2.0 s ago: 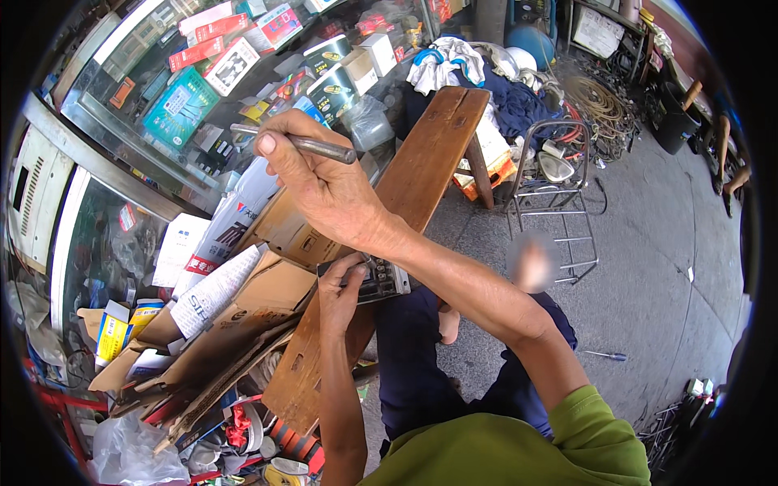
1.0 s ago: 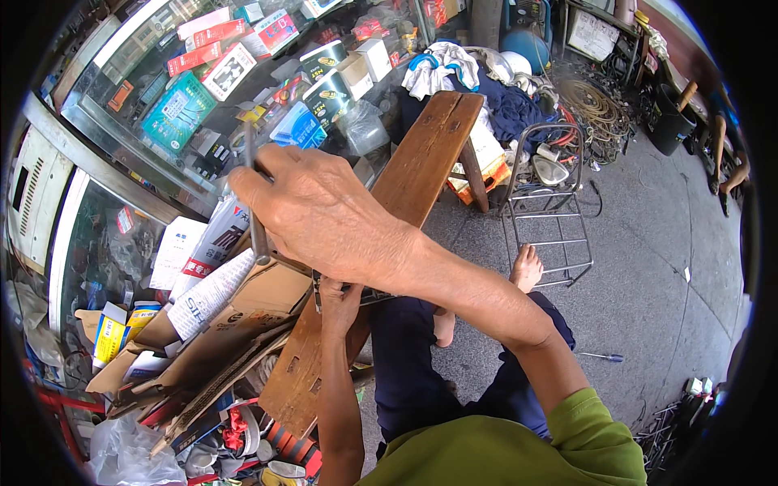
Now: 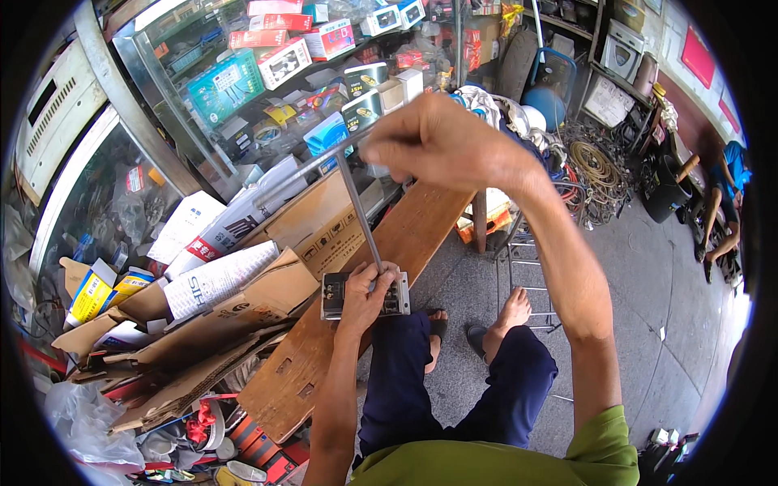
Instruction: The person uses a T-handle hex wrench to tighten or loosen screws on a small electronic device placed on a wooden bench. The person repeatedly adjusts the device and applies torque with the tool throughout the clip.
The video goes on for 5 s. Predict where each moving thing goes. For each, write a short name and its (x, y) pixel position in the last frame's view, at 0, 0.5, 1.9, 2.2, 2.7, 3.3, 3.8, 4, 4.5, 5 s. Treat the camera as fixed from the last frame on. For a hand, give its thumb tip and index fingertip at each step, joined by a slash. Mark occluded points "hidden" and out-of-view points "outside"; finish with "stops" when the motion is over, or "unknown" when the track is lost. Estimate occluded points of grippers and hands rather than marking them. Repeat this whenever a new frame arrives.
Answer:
metal T-handle wrench: (350, 186) (368, 185) (342, 206) (342, 206) (334, 206) (329, 210) (345, 204) (346, 207) (332, 200) (362, 202)
left hand: (390, 274)/(395, 275) (389, 265)/(391, 261) (353, 224)/(358, 223) (346, 222)/(361, 229) (339, 222)/(356, 230) (346, 228)/(359, 232) (350, 229)/(369, 238) (351, 221)/(369, 230) (349, 218)/(356, 216) (363, 226)/(379, 233)
right hand: (376, 158)/(382, 161) (366, 160)/(379, 150) (390, 309)/(392, 275) (389, 311)/(390, 274) (388, 311)/(389, 272) (391, 311)/(391, 272) (390, 312)/(391, 272) (388, 307)/(388, 265) stops

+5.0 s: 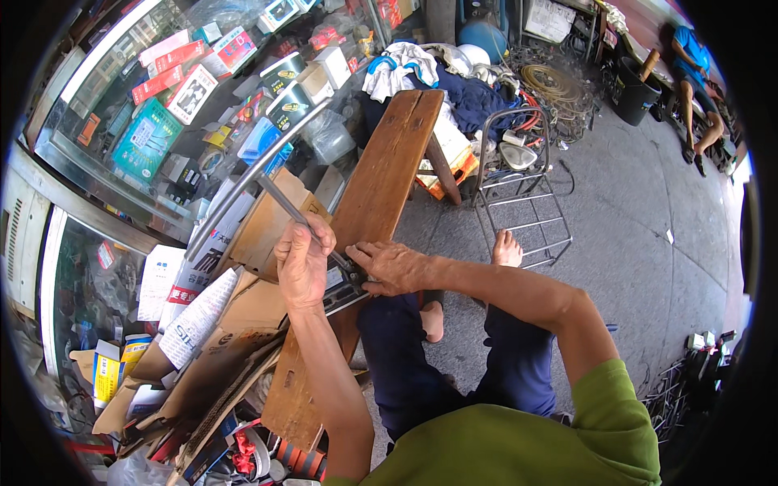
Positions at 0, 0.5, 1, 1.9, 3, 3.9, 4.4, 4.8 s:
metal T-handle wrench: (287, 205) (269, 206) (276, 204) (281, 219) (272, 206) (272, 230) (278, 229) (271, 240)
left hand: (294, 230)/(315, 230) (283, 213)/(293, 212) (274, 216)/(297, 221) (290, 237)/(314, 230) (356, 295)/(348, 265) (360, 290)/(353, 273) (359, 285)/(352, 276) (356, 283)/(351, 276)
right hand: (368, 289)/(351, 248) (366, 289)/(351, 249) (368, 288)/(352, 248) (254, 228)/(223, 190) (252, 176)/(235, 168) (254, 219)/(248, 209) (254, 210)/(249, 201) (253, 225)/(247, 216)

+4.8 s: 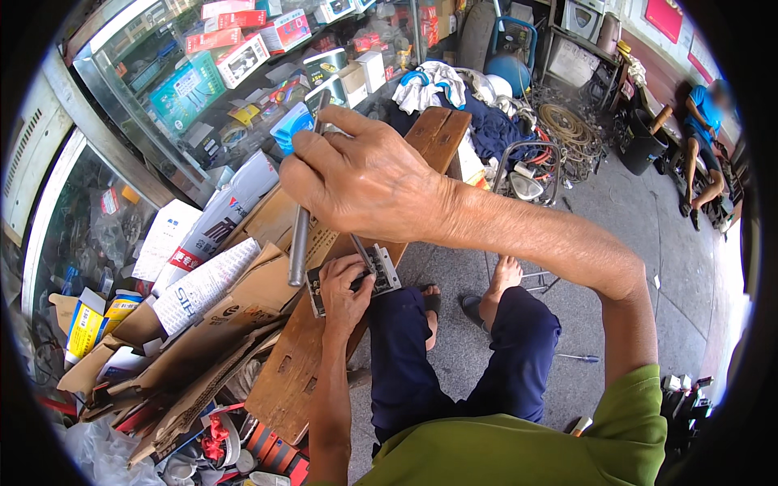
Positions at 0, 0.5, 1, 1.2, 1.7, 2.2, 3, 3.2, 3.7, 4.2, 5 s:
metal T-handle wrench: (331, 204) (328, 195) (352, 191) (342, 196) (341, 200) (333, 202) (352, 211) (369, 208) (401, 198) (407, 185) (364, 199)
left hand: (370, 277)/(366, 268) (370, 277)/(367, 269) (373, 272)/(368, 263) (370, 269)/(365, 261) (369, 268)/(366, 261) (372, 278)/(367, 261) (373, 277)/(370, 262) (376, 280)/(372, 259) (415, 219)/(386, 188) (419, 207)/(392, 177) (383, 213)/(360, 192)
right hand: (313, 187)/(314, 175) (320, 179)/(310, 168) (345, 162)/(333, 151) (336, 170)/(321, 155) (331, 170)/(319, 153) (318, 172)/(299, 159) (360, 203)/(325, 177) (385, 191)/(350, 161) (378, 169)/(366, 156) (387, 149)/(395, 139) (341, 181)/(328, 167)

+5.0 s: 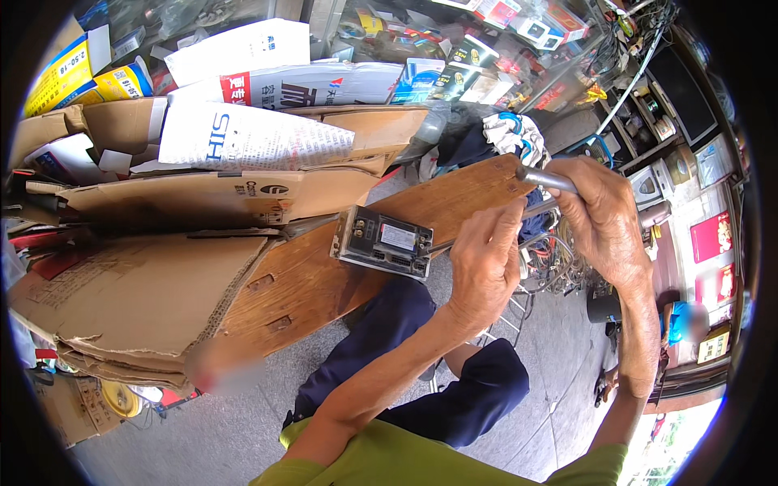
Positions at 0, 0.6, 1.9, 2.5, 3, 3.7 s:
metal T-handle wrench: (532, 210) (534, 207) (468, 149) (481, 155) (474, 162) (477, 179)
left hand: (515, 226)/(522, 198) (523, 219)/(520, 207) (472, 155)/(456, 171) (481, 177)/(468, 187) (476, 178)/(471, 190) (495, 194)/(474, 194)
right hand: (549, 189)/(547, 169) (614, 111)/(616, 140) (395, 275)/(409, 231) (397, 276)/(410, 228) (399, 276)/(411, 224) (394, 270)/(404, 229)

